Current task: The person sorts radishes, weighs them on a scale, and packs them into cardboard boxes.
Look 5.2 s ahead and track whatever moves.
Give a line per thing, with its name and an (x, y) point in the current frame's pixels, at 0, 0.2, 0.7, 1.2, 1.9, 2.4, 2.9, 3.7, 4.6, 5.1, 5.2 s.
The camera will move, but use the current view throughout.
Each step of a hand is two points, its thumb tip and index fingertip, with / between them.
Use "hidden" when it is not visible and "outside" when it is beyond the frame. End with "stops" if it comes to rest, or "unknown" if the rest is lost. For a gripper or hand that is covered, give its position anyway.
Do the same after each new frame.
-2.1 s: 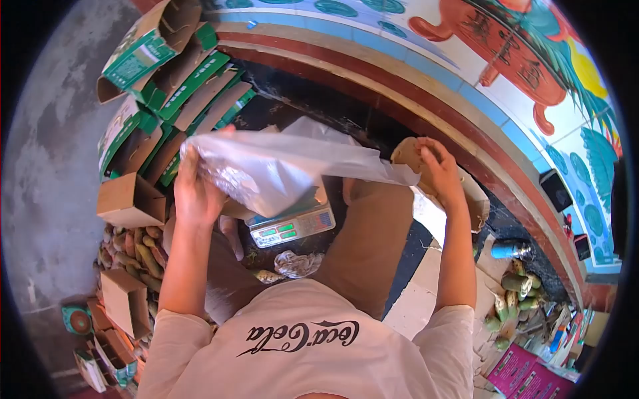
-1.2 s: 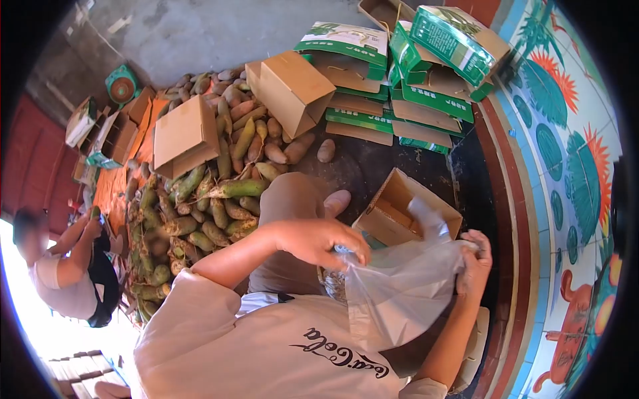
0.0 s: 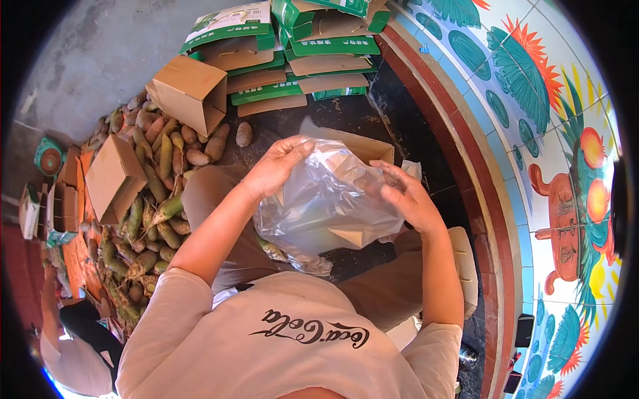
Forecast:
clear plastic bag: (327, 198) (319, 195) (324, 194) (324, 199) (320, 188) (351, 171) (329, 168) (353, 84) (338, 140) (343, 170) (342, 172)
left hand: (309, 145)/(320, 152) (304, 146)/(313, 152) (291, 145)/(300, 146) (301, 170)/(301, 168) (298, 189)/(295, 188) (301, 181)/(290, 155) (294, 115)/(298, 108) (275, 117)/(279, 110) (276, 96)/(278, 92) (339, 160)/(343, 157) (341, 162)/(344, 159)
right hand: (381, 190)/(376, 169) (369, 190)/(367, 188) (358, 192)/(364, 195) (344, 198)/(355, 195) (365, 177)/(368, 181) (419, 105)/(413, 114) (379, 166)/(388, 150) (433, 154)/(431, 151) (413, 136)/(407, 129) (357, 160)/(350, 159) (355, 165)/(347, 162)

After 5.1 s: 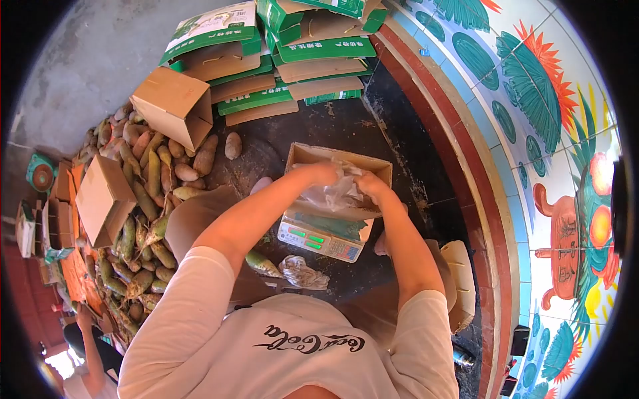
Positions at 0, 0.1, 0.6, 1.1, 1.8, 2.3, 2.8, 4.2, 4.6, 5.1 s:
clear plastic bag: (337, 190) (336, 190) (340, 188) (337, 174) (336, 172) (340, 180) (337, 185) (337, 188) (337, 185) (334, 183)
open brown cardboard box: (337, 180) (337, 180) (337, 180) (337, 180) (337, 180) (337, 180) (337, 180) (340, 194) (340, 187) (334, 183)
left hand: (333, 179)/(337, 173) (335, 180)/(339, 176) (328, 176)/(326, 176) (287, 140)/(284, 145) (280, 147)/(279, 131) (287, 194)/(290, 191) (274, 215)/(278, 213) (302, 199)/(296, 168) (301, 199)/(299, 173) (272, 171)/(267, 153)
right hand: (353, 180)/(345, 177) (350, 181)/(341, 178) (362, 180)/(359, 174) (398, 162)/(395, 172) (383, 179)/(385, 167) (386, 215)/(385, 211) (380, 235)/(375, 229) (353, 202)/(353, 200) (344, 191)/(346, 188) (270, 265)/(271, 257)

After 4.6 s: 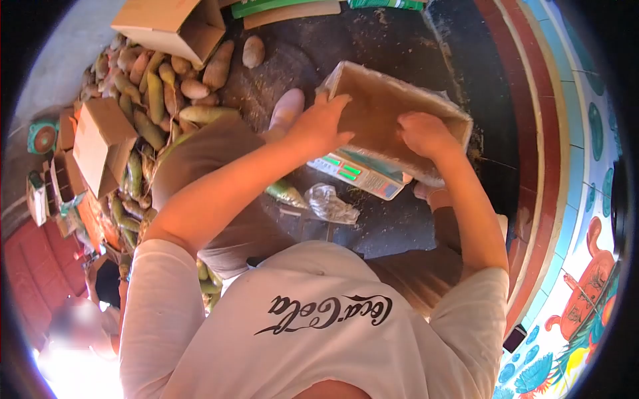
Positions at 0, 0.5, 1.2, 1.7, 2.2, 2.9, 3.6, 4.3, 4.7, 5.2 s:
plump green radish with long root: (286, 194) (277, 188) (280, 194) (280, 206) (261, 206) (258, 206) (254, 205) (268, 207) (264, 201) (267, 200)
left hand: (345, 138)/(345, 100) (307, 111)/(300, 78) (271, 98)/(266, 78) (264, 182)/(278, 158) (249, 181)/(242, 166) (251, 181)/(242, 170) (239, 176)/(232, 168) (261, 183)/(249, 172) (264, 176)/(253, 167) (253, 168)/(241, 160)
right hand: (402, 132)/(404, 127) (296, 200)/(297, 189) (282, 204)/(285, 196) (306, 214)/(290, 187) (288, 206)/(285, 195) (278, 201)/(274, 201) (279, 208)/(276, 200) (285, 196)/(284, 196) (283, 195)/(281, 196) (297, 205)/(289, 201)

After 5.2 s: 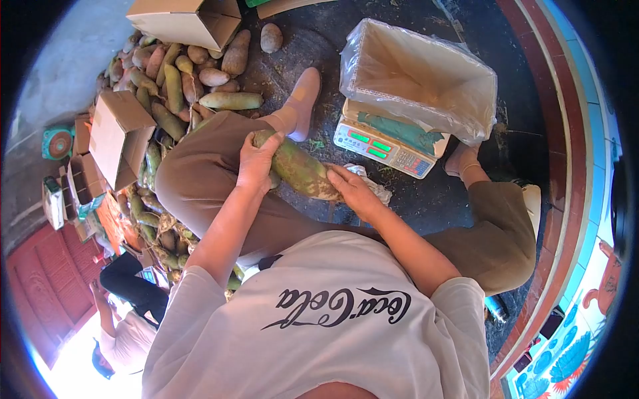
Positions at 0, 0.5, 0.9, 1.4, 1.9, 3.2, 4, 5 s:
plump green radish with long root: (298, 168) (297, 167) (304, 171) (299, 168) (293, 164) (304, 166) (324, 175) (324, 130)
left hand: (282, 132)/(267, 129) (288, 136)/(273, 134) (289, 144)/(282, 134) (279, 135)/(272, 131) (266, 129)/(264, 126) (267, 128)/(286, 127) (316, 159)/(307, 140) (309, 148)/(335, 143)
right hand: (331, 172)/(321, 171) (323, 174)/(322, 163) (333, 165)/(321, 170) (327, 163)/(322, 161) (334, 170)/(322, 180) (324, 177)/(321, 157) (349, 171)/(347, 160) (330, 156)/(324, 122)

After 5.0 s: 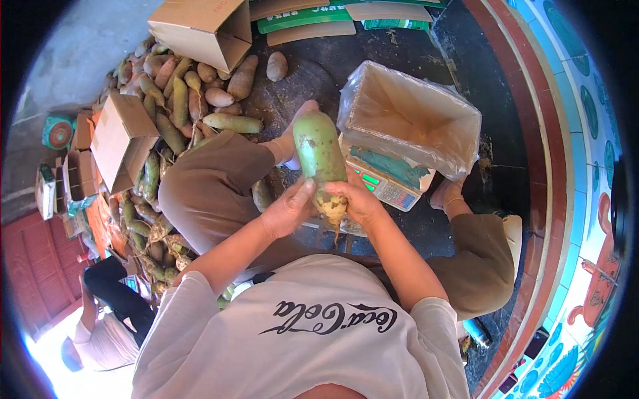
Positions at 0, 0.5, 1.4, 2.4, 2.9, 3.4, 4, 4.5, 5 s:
open brown cardboard box: (413, 118) (413, 118) (413, 118) (413, 118) (416, 117) (410, 113) (411, 123) (420, 111) (436, 105)
plump green radish with long root: (321, 162) (338, 151) (360, 159) (500, 130) (386, 111) (377, 123) hidden hidden hidden
left hand: (307, 177)/(329, 174) (301, 174)/(313, 168) (300, 149)/(300, 151) (302, 163)/(299, 135) (364, 146)/(371, 139) (366, 151)/(370, 145) (176, 147)/(170, 130) (206, 242)/(204, 242) (232, 275)/(214, 279)
right hand: (325, 185)/(321, 154) (375, 130)/(331, 123) (362, 180)/(351, 135) (504, 164)/(499, 89) (408, 131)/(396, 96) (393, 133)/(393, 116) (406, 120)/(409, 114) (391, 144)/(396, 144) (385, 188)/(388, 180)

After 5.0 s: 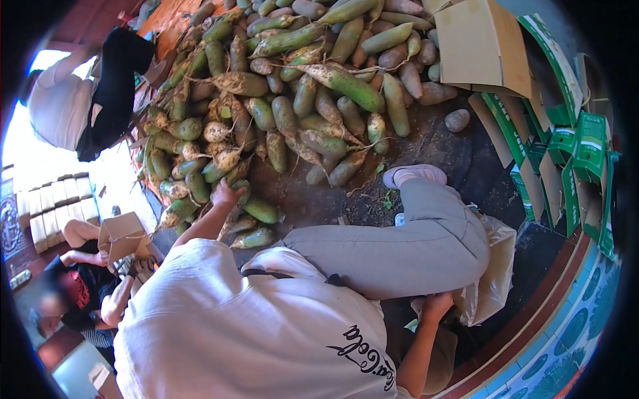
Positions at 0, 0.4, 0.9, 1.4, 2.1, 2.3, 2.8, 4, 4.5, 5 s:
long muddy green radish: (237, 198) (237, 195) (265, 173) (361, 180) (372, 201) (375, 203) (372, 200) (373, 200) (372, 200) (368, 201)
small green and white radish: (254, 238) (254, 238) (254, 238) (254, 238) (254, 238) (254, 238) (257, 238) (298, 193) stops
left hand: (247, 193)/(224, 176) (245, 205)/(232, 182) (262, 167)/(258, 145) (349, 181)/(354, 168) (316, 203)/(314, 197) (255, 208)/(252, 203) (249, 233)/(242, 221) (226, 207)/(207, 202) (201, 187)/(188, 176) (236, 165)/(228, 147)
right hand: (436, 285)/(440, 283) (422, 288)/(429, 284) (416, 286)/(428, 278) (377, 226)/(382, 211) (375, 208)/(367, 213) (381, 208)/(373, 215) (371, 231)/(380, 230) (382, 214)/(390, 214) (389, 180)/(394, 181) (394, 173)/(396, 174)

